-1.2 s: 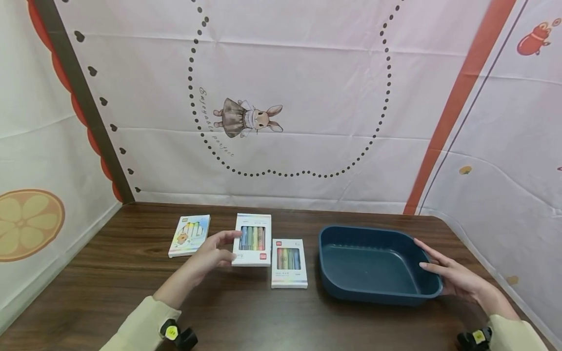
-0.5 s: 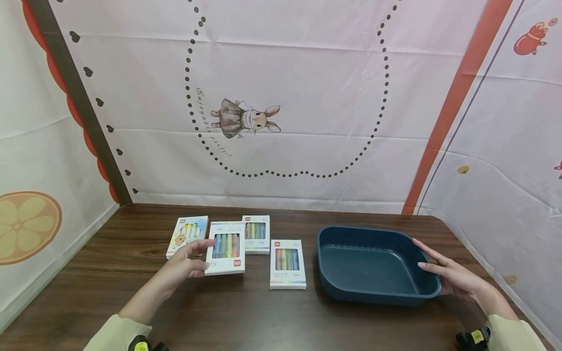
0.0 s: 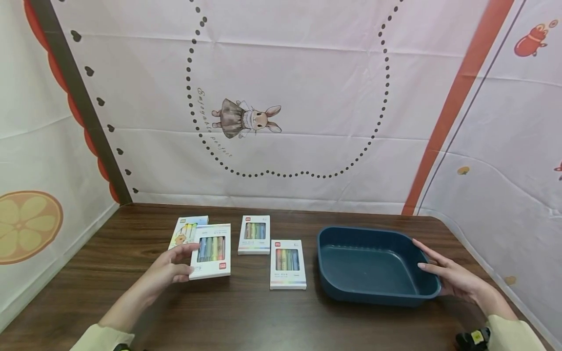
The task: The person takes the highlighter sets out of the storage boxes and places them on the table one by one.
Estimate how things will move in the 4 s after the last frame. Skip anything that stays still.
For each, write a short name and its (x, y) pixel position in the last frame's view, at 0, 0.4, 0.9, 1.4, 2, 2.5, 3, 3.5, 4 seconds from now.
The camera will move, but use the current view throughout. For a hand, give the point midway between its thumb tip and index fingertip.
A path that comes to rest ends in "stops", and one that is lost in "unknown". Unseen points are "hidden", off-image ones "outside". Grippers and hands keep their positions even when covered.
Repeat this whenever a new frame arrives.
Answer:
white box of highlighters: (211, 252) (199, 253) (184, 254) (169, 257) (150, 257) (139, 257) (139, 260) (144, 258) (146, 257)
left hand: (192, 259) (179, 261) (164, 263) (149, 265) (132, 265) (120, 263) (112, 265) (118, 263) (120, 261)

